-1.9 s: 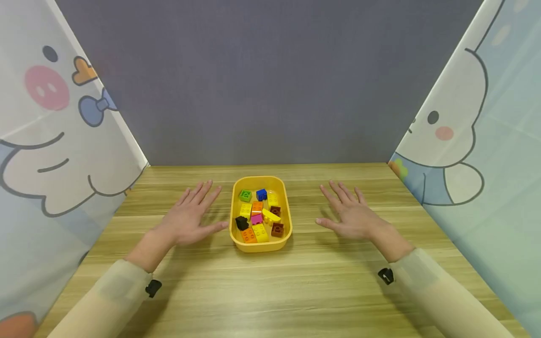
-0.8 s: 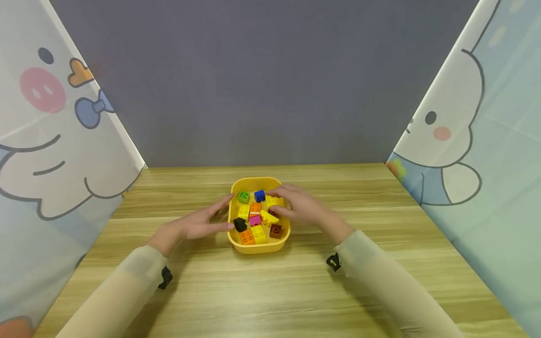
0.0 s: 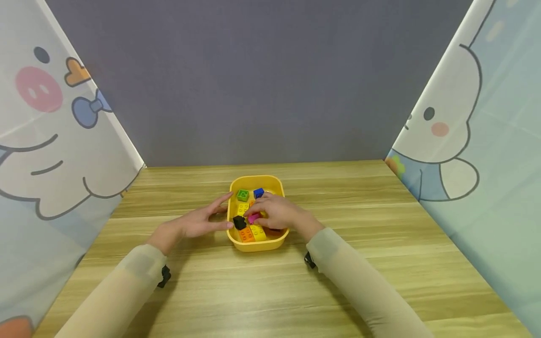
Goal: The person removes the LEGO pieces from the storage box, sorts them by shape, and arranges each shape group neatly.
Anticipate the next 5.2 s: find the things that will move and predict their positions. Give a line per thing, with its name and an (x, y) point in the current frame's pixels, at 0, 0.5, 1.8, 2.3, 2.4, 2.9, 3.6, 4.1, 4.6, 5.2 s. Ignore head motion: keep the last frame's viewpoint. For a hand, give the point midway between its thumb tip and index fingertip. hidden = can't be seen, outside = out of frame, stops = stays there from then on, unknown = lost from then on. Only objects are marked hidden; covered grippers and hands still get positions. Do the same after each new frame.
pink square brick: (254, 219) (252, 217) (252, 205) (289, 181) (295, 180) (297, 195) stops
right hand: (246, 222) (246, 219) (248, 210) (288, 184) (294, 183) (296, 198) stops

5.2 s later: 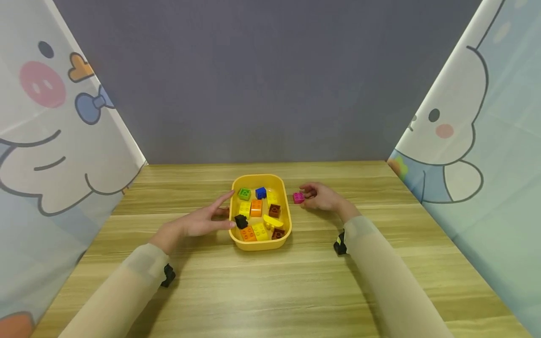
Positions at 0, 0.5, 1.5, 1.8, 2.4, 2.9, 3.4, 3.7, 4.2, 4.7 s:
black square brick: (241, 222) (241, 222) (241, 222) (241, 222) (246, 223) (249, 222) (253, 218) (251, 218) (250, 217) (250, 212)
right hand: (301, 198) (302, 188) (246, 211) (242, 221) (242, 226) (244, 227) (247, 225) (246, 225) (245, 222) (245, 217)

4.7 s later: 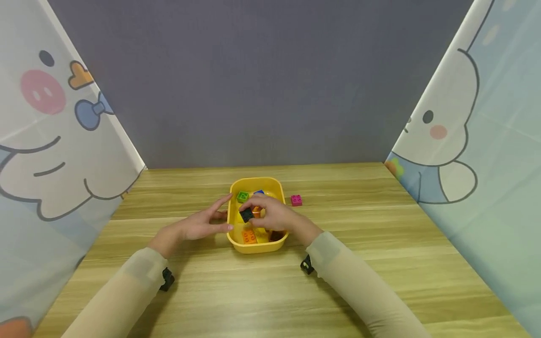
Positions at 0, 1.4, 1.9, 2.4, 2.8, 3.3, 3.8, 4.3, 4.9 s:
black square brick: (247, 214) (312, 194) (309, 199) stops
right hand: (242, 219) (312, 197) (310, 201) (310, 201) (311, 196) (279, 189) (253, 190) (252, 196) (251, 204)

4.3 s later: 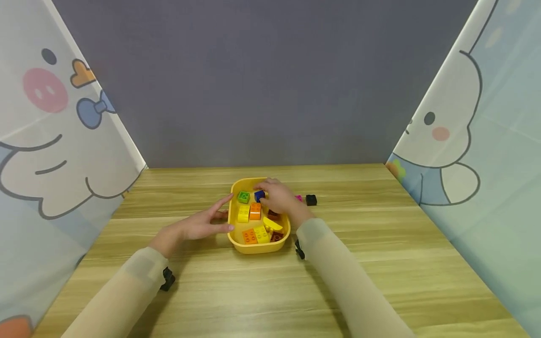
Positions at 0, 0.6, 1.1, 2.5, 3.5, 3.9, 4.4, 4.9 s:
blue square brick: (260, 196) (256, 202) (257, 198) (256, 190) (315, 189) (327, 194) (327, 197) (326, 199)
right hand: (254, 196) (252, 204) (249, 204) (252, 192) (314, 192) (328, 195) (328, 199) (327, 201)

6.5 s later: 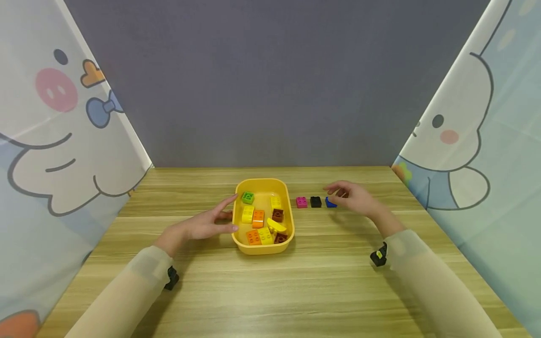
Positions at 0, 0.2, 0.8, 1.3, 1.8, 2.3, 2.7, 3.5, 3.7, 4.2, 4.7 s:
green square brick: (248, 197) (248, 197) (248, 197) (248, 197) (248, 199) (254, 202) (258, 201) (258, 199) (257, 200) (258, 192) (289, 187)
right hand: (328, 196) (315, 197) (263, 194) (250, 194) (247, 201) (252, 210) (252, 206) (251, 205) (251, 205) (252, 194) (286, 190)

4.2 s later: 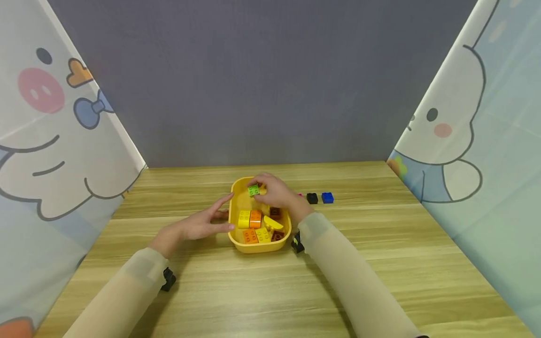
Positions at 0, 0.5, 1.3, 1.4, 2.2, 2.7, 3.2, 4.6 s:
green square brick: (254, 191) (286, 185) (342, 187) (344, 187) (344, 196) stops
right hand: (248, 192) (282, 188) (342, 188) (343, 189) (346, 198) (344, 198) (346, 197) (265, 217)

